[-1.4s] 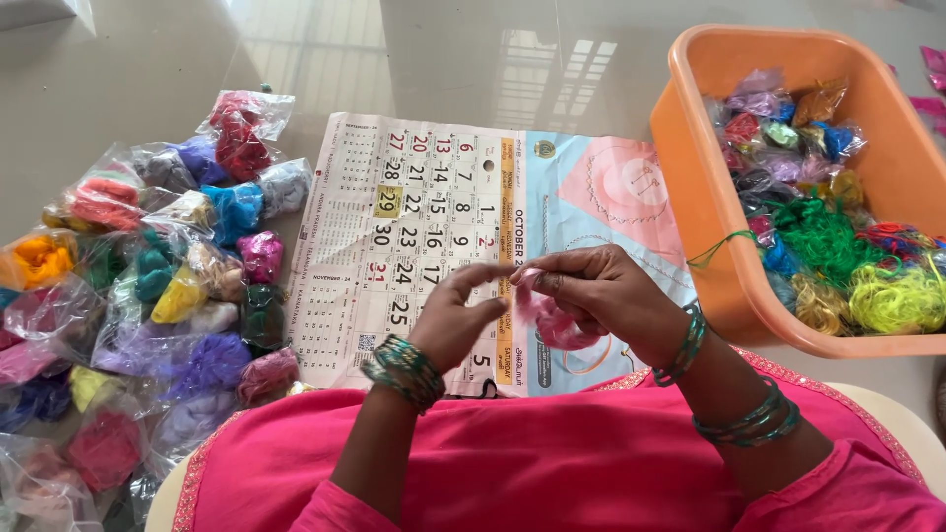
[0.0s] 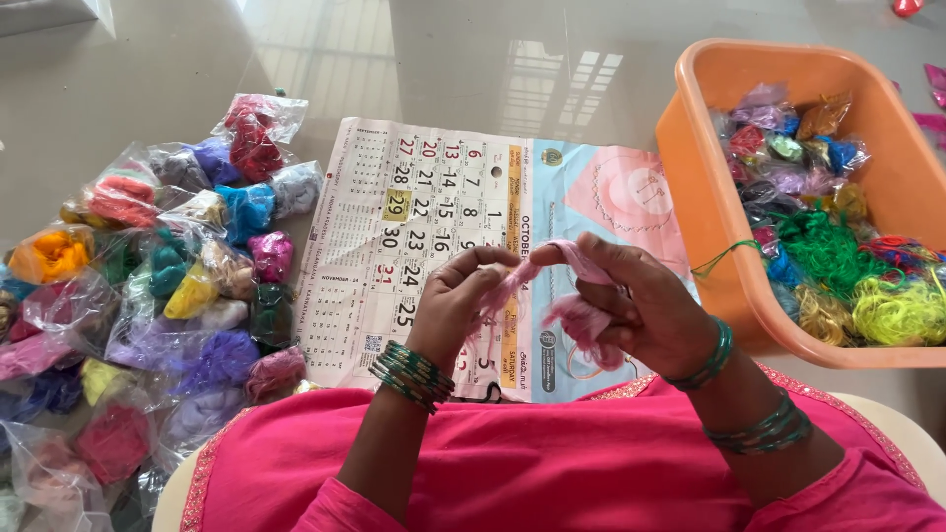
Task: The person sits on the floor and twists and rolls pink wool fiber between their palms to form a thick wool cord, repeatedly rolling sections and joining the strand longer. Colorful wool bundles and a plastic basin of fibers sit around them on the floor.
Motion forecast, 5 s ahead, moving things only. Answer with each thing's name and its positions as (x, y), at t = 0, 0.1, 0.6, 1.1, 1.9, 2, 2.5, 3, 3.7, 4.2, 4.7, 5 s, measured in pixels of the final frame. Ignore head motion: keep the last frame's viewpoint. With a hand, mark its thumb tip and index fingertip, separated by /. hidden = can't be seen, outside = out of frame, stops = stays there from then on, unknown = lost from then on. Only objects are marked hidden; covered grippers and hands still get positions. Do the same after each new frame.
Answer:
pink wool fiber bundle: (569, 299) (558, 304) (555, 306) (547, 292) (548, 304) (546, 309) (541, 318) (546, 303) (559, 288) (556, 299) (536, 303) (535, 305)
left hand: (500, 277)/(511, 263) (506, 277)/(516, 259) (506, 287)/(510, 274) (492, 290)/(507, 289) (504, 268)/(494, 240) (509, 267)/(503, 252) (479, 261)/(463, 279) (424, 267)/(422, 248) (413, 274)/(420, 267) (505, 296)/(512, 299) (499, 271)/(503, 273) (478, 262)/(485, 261)
right hand: (583, 243)/(534, 263) (580, 248)/(536, 263) (558, 256)/(521, 262) (546, 268)/(526, 247) (547, 262)/(516, 255) (544, 266)/(511, 264) (533, 290)/(512, 310) (547, 269)/(519, 280) (567, 254)/(544, 260) (560, 268)/(543, 282) (535, 284)/(531, 299) (538, 285)/(531, 299)

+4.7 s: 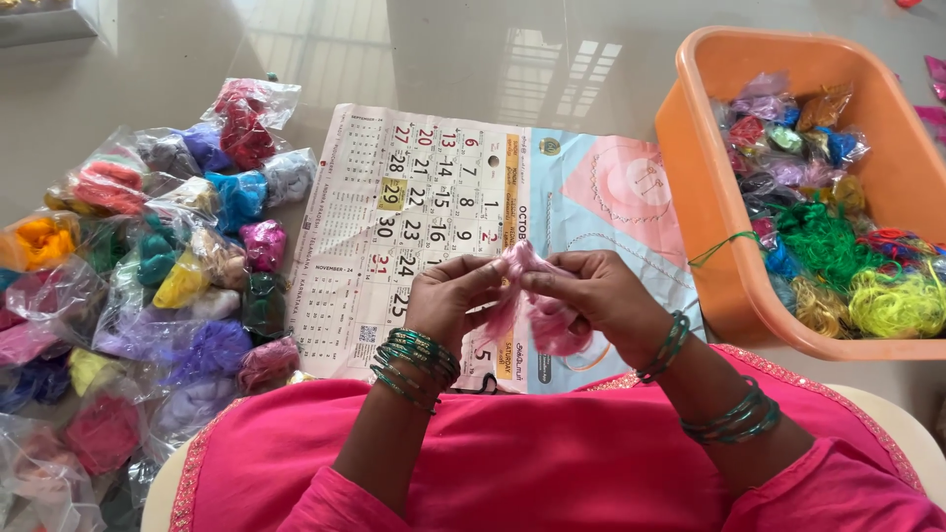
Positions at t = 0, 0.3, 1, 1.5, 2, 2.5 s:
pink wool fiber bundle: (535, 299) (534, 301) (526, 308) (545, 303) (528, 293) (515, 311)
left hand: (499, 266)/(503, 268) (477, 257)/(484, 256) (468, 252)/(468, 251) (504, 278)/(513, 293) (496, 279)/(502, 288) (478, 266)/(484, 272)
right hand: (534, 280)/(530, 295) (537, 280)/(531, 295) (526, 312)/(526, 325) (542, 275)/(529, 297) (552, 262)/(538, 260) (532, 313)/(517, 306)

